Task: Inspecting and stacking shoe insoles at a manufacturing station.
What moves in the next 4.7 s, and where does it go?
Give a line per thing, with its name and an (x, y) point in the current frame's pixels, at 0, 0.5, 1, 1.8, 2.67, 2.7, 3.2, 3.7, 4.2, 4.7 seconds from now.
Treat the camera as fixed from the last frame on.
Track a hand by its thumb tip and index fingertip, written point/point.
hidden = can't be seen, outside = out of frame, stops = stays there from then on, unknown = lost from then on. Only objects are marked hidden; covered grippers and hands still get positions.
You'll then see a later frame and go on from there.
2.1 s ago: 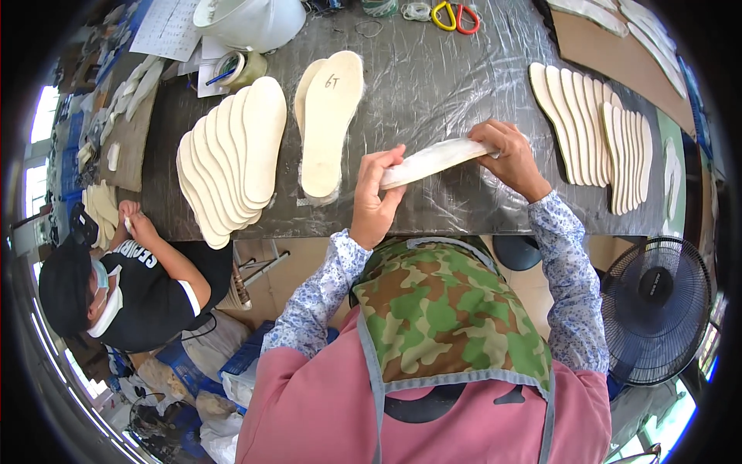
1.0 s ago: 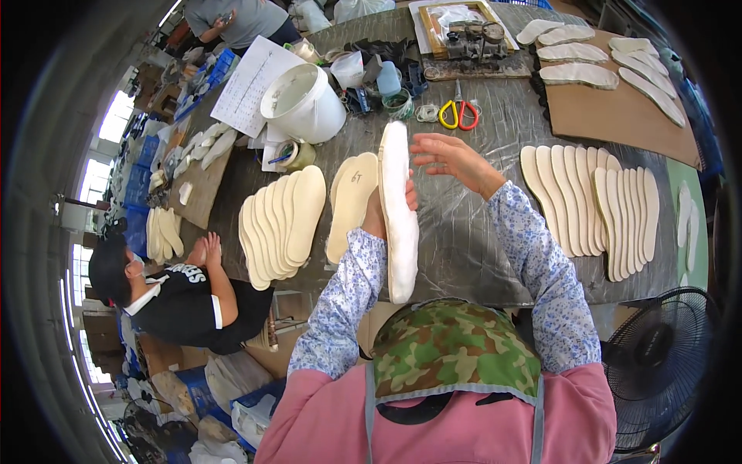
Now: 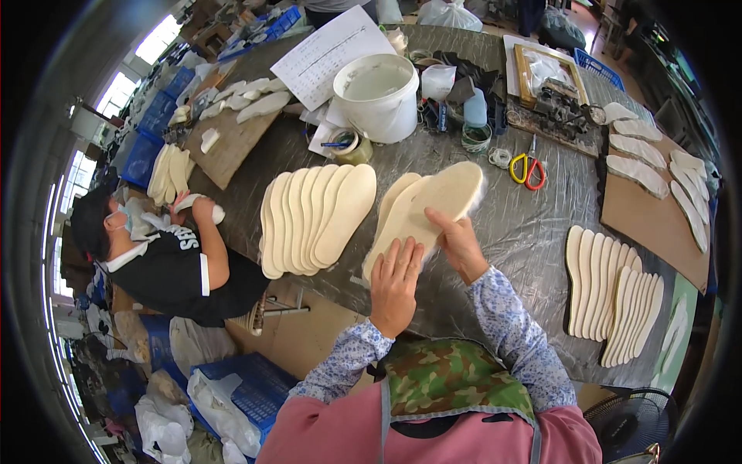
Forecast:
white fur insole liner: (689, 215) (689, 215) (689, 215) (692, 216) (533, 242) (526, 249) (500, 279) (487, 280) stops
cream insole marked 6T: (574, 280) (574, 280) (574, 280) (574, 280) (574, 280) (574, 280) (574, 280) (574, 280) (574, 280) (584, 256)
left hand: (405, 274)/(416, 244) (398, 271)/(405, 244) (500, 285)/(515, 266) (497, 282)/(508, 276) (467, 229)/(481, 225) (462, 234)/(472, 227) (450, 254)/(454, 253) (436, 259)/(442, 257) (433, 266)/(440, 255) (434, 288)/(438, 266)
right hand: (433, 206)/(425, 204) (434, 214)/(448, 209) (637, 206)/(634, 209) (713, 243)/(713, 245) (594, 260)/(592, 254) (583, 268)/(583, 265) (551, 300)/(550, 298) (559, 306)/(556, 301) (561, 318)/(565, 313) (584, 287)/(586, 280)

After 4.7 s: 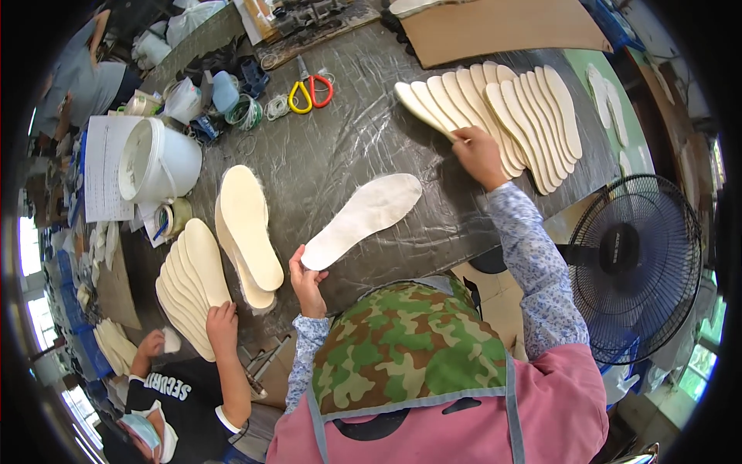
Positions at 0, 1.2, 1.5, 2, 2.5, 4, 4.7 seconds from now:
white fur insole liner: (362, 217) (372, 223) (372, 223) (372, 223) (372, 223) (372, 223) (378, 230)
cream insole marked 6T: (431, 117) (426, 142) (441, 129) (422, 128) (334, 136) (338, 147) (356, 169)
left hand: (313, 269)/(303, 247) (385, 116)/(379, 110) (406, 100)/(400, 100) (380, 114)/(373, 103) (293, 149)/(277, 124) (320, 160)/(322, 143) (331, 179)/(341, 159)
right hand: (457, 144)/(454, 135) (443, 144)/(440, 131) (456, 128)/(454, 120) (458, 124)/(458, 119) (385, 173)/(387, 110) (350, 162)/(345, 154) (430, 203)/(430, 191)

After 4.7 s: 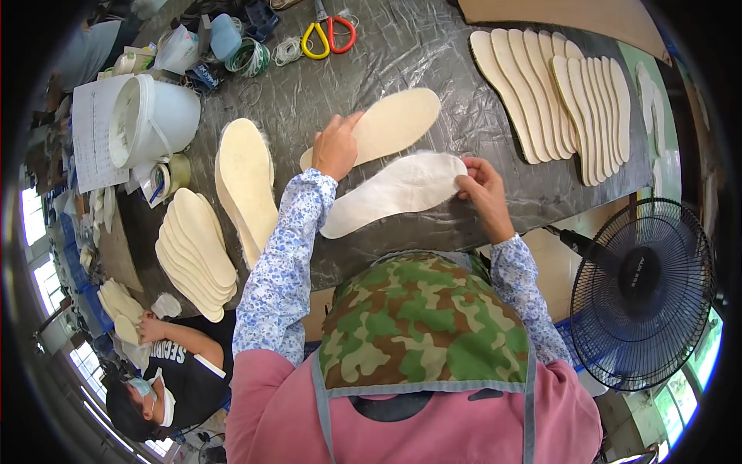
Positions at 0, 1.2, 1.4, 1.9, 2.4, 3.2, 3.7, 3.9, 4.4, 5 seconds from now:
white fur insole liner: (394, 190) (429, 206) (418, 193) (391, 166) (399, 221) (400, 237) (401, 236) (400, 223) (388, 153) (347, 153)
cream insole marked 6T: (378, 129) (391, 148) stops
left hand: (347, 136)/(360, 113) (344, 233)/(355, 218) (328, 222)/(330, 208) (303, 190)/(307, 188) (310, 224)/(309, 216) (310, 231)/(305, 219) (311, 235)/(306, 224) (307, 222)/(301, 212) (293, 176)/(295, 170) (349, 204)/(354, 178)
right hand: (459, 177)/(459, 161) (508, 209)/(496, 197) (501, 187)/(493, 179) (460, 116)/(458, 125) (470, 178)/(468, 172) (474, 192)/(476, 187) (473, 189)/(475, 177) (478, 176)/(480, 166) (470, 106)/(462, 99) (405, 136)/(403, 148)

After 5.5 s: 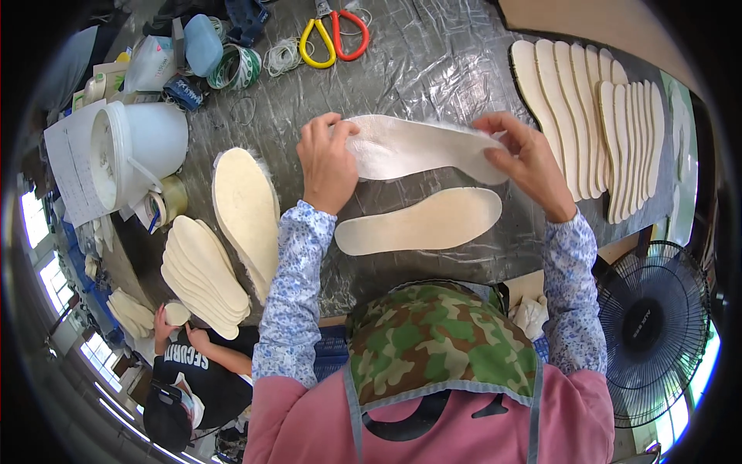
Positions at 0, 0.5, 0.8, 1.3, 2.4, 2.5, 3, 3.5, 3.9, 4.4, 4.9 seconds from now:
white fur insole liner: (423, 147) (416, 161) (407, 159) (410, 148) (410, 148) (410, 148) (410, 148) (428, 197) (425, 196) (412, 201) (418, 216)
cream insole marked 6T: (420, 224) (420, 224) (418, 224) (379, 242) (415, 172) (415, 178) (419, 227) (419, 238) (408, 247) (371, 276) (385, 295)
left hand: (339, 154)/(355, 132) (339, 182)/(345, 169) (332, 196)/(336, 178) (424, 289)/(410, 246) (324, 191)/(314, 167) (323, 194)/(312, 168) (330, 235)/(325, 196) (327, 248)/(330, 225) (332, 249)/(330, 222) (297, 278)/(292, 245) (305, 296)/(308, 260)
right hand: (490, 156)/(481, 130) (514, 145)/(512, 140) (491, 218)/(500, 194) (421, 297)/(418, 225) (492, 152)/(500, 125) (491, 150)/(500, 119) (490, 204)/(500, 161) (496, 222)/(496, 200) (498, 221)/(495, 200) (424, 201)/(406, 188) (442, 218)/(418, 202)

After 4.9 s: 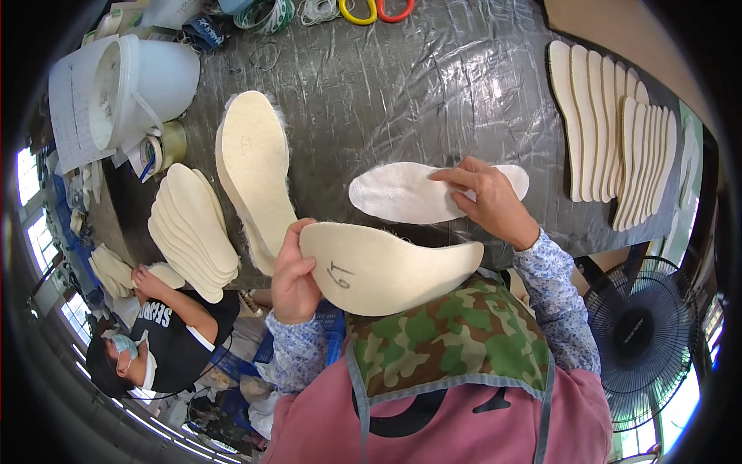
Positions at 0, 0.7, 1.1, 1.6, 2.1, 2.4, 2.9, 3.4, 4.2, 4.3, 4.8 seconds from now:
white fur insole liner: (431, 191) (442, 186) (443, 179) (434, 182) stops
cream insole marked 6T: (388, 269) (426, 240) (425, 244) (366, 243) (377, 286) (402, 261) (436, 203) (436, 204) (433, 200) stops
left hand: (310, 259)/(316, 221) (364, 215)/(379, 179) (361, 220)/(375, 182) (291, 225)/(294, 192) (301, 256)/(306, 217) (313, 231)/(311, 193) (341, 203)/(337, 187) (334, 196)/(328, 178) stops
right hand: (459, 195)/(438, 175) (505, 179)/(492, 159) (533, 187)/(532, 178) (524, 186)/(527, 188) (541, 192)/(547, 179) (478, 270)/(462, 245) (518, 214)/(520, 203) (522, 206)/(525, 201) (519, 203)/(527, 196) stops

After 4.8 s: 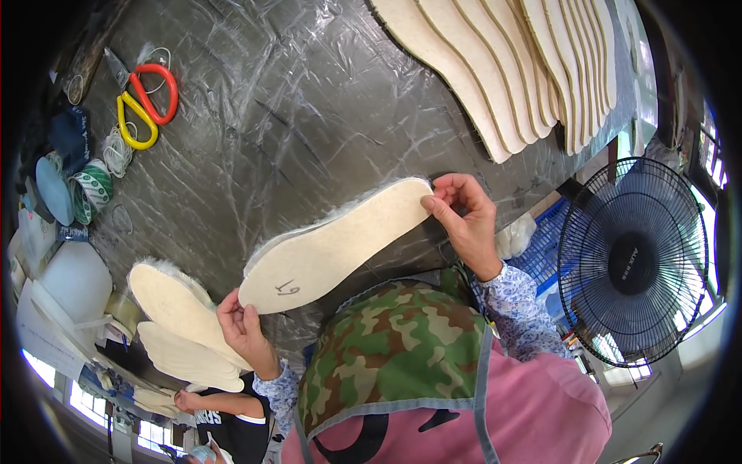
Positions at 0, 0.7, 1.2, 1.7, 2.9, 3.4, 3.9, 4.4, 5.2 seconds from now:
cream insole marked 6T: (335, 249) (340, 247) (346, 237) (347, 233) (335, 235) (328, 235) (328, 235) (316, 225) (278, 366)
left hand: (248, 305)/(234, 291) (257, 300)/(241, 280) (259, 288)/(243, 269) (257, 284)/(245, 268) (253, 277)/(249, 267) (245, 295)/(223, 267) (290, 250)/(255, 228) (231, 276)/(217, 260) (184, 384)/(174, 367)
right hand: (426, 200)/(435, 186) (437, 194)/(436, 178) (440, 189)/(440, 175) (440, 187)/(442, 172) (375, 250)/(358, 226) (311, 275)/(266, 234) (371, 235)/(349, 167) (298, 230)/(279, 182) (288, 350)/(267, 330)

